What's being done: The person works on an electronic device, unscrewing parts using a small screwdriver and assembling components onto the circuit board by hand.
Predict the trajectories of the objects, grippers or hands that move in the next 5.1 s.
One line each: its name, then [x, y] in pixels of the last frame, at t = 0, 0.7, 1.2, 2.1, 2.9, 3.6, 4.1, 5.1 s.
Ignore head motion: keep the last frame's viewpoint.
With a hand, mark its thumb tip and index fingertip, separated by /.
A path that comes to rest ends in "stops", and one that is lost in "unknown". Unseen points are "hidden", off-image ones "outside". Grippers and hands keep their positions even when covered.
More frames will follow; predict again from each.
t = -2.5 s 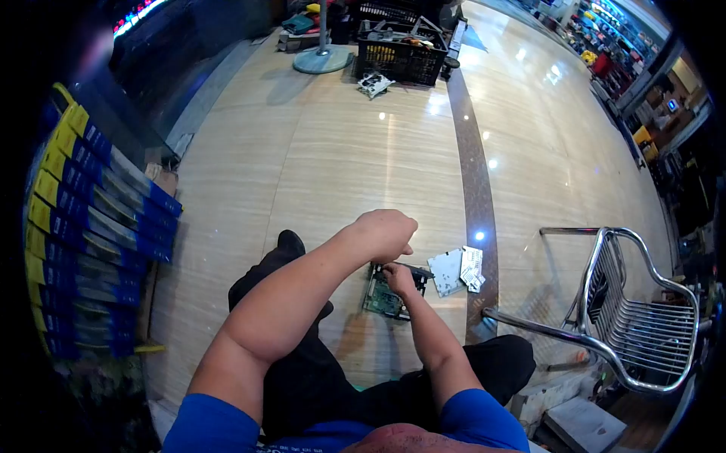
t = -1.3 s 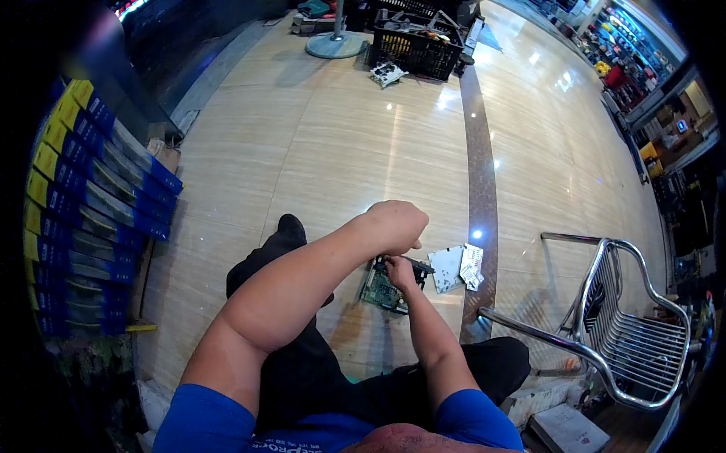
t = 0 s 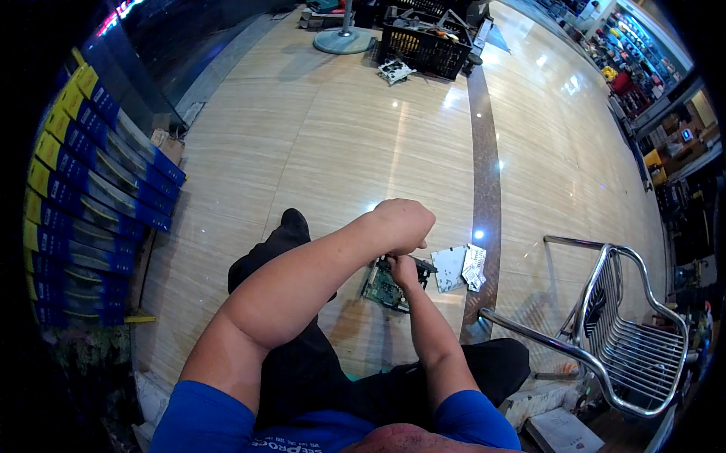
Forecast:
small green-handled screwdriver: hidden hidden hidden [427, 208] [456, 242] [458, 254] [464, 263] [465, 265]
right hand: [389, 258]/[388, 255] [389, 258]/[387, 256] [391, 263]/[393, 257] [297, 348]/[283, 338] [260, 444]/[222, 431] outside/[241, 447] unknown

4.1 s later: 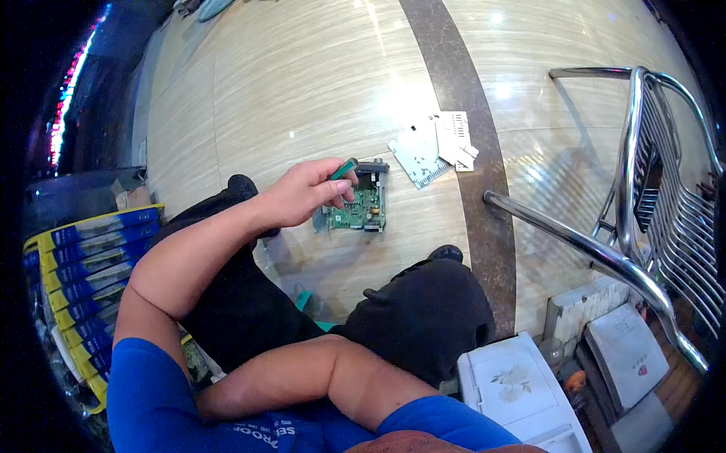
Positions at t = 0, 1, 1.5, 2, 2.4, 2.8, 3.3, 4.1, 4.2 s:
small green-handled screwdriver: [341, 171] [341, 174] [340, 177] [335, 181] [290, 166] [147, 152] [173, 193] [199, 172] [199, 173]
left hand: [347, 187]/[353, 188] [345, 188]/[351, 187] [344, 190]/[349, 188] [338, 194]/[343, 192] [292, 187]/[296, 173] [153, 173]/[156, 160] [178, 211]/[179, 192] [202, 195]/[208, 178] [201, 193]/[205, 175]

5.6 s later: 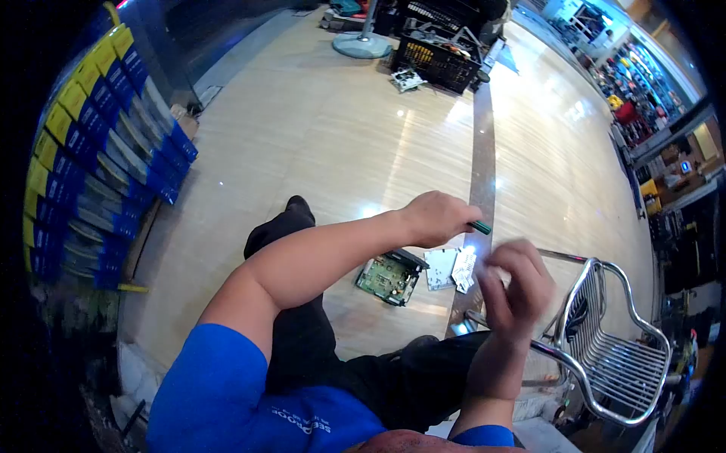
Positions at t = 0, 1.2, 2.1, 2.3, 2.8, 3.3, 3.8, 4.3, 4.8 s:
left hand: [472, 230]/[471, 223] [453, 214]/[444, 212] [418, 235]/[411, 228] [417, 239]/[419, 227] [412, 247]/[417, 234] [411, 245]/[414, 232] [412, 243]/[412, 231] [419, 241]/[412, 237] [451, 203]/[442, 199]
right hand: [480, 271]/[490, 262] [508, 220]/[504, 216] [442, 284]/[445, 284] [444, 284]/[446, 285] [443, 283]/[444, 282] [443, 281]/[443, 282] [441, 282]/[441, 284] [442, 275]/[444, 278] [440, 206]/[439, 205]

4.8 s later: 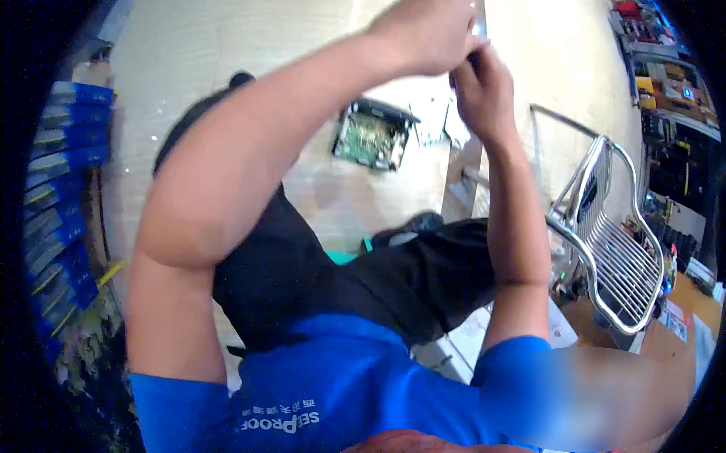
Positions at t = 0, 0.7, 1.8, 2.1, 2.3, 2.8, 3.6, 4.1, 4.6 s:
small green-handled screwdriver: hidden hidden hidden hidden hidden [458, 125] [478, 116] [491, 111] [489, 110]
left hand: [477, 52]/[460, 45] [463, 102]/[429, 99] [472, 138]/[458, 145] [469, 116]/[457, 131] [460, 95]/[447, 113] [458, 104]/[449, 112] [449, 95]/[449, 92] [452, 89]/[449, 91] [451, 85]/[448, 94]
right hand: [457, 55]/[454, 52] [447, 109]/[445, 103] [461, 146]/[468, 137] [467, 135]/[471, 119] [467, 131]/[469, 112] [464, 133]/[466, 126] [492, 119]/[494, 112] [510, 119]/[513, 113] [501, 120]/[503, 109]

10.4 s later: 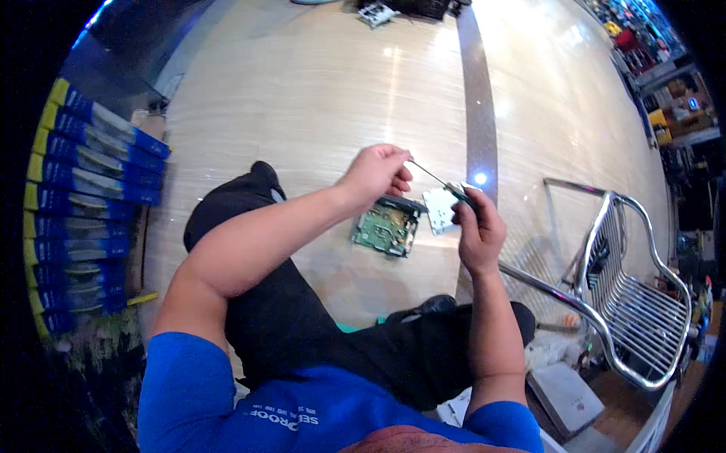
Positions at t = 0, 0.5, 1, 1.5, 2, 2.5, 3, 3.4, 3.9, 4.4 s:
small green-handled screwdriver: [447, 186] [445, 186] [447, 186] [450, 183] [438, 183] [431, 181] [435, 183] [446, 182] [440, 190] [439, 192]
tiny metal screw: [410, 160] [409, 162] [409, 162] [415, 159] [406, 165] [392, 162] [400, 165] [399, 168] [403, 173] [402, 181]
left hand: [408, 154]/[411, 164] [407, 156]/[409, 165] [407, 156]/[407, 167] [402, 150]/[403, 158] [391, 116]/[392, 116] [392, 174]/[391, 163] [397, 172]/[395, 170] [397, 172]/[396, 171] [401, 178]/[399, 176] [398, 182]/[397, 180]
right hand: [461, 206]/[464, 191] [461, 205]/[462, 188] [460, 205]/[464, 191] [463, 202]/[467, 188] [450, 198]/[453, 186] [446, 197]/[447, 183] [450, 201]/[452, 187] [459, 200]/[461, 188] [456, 204]/[460, 191] [453, 203]/[457, 193]

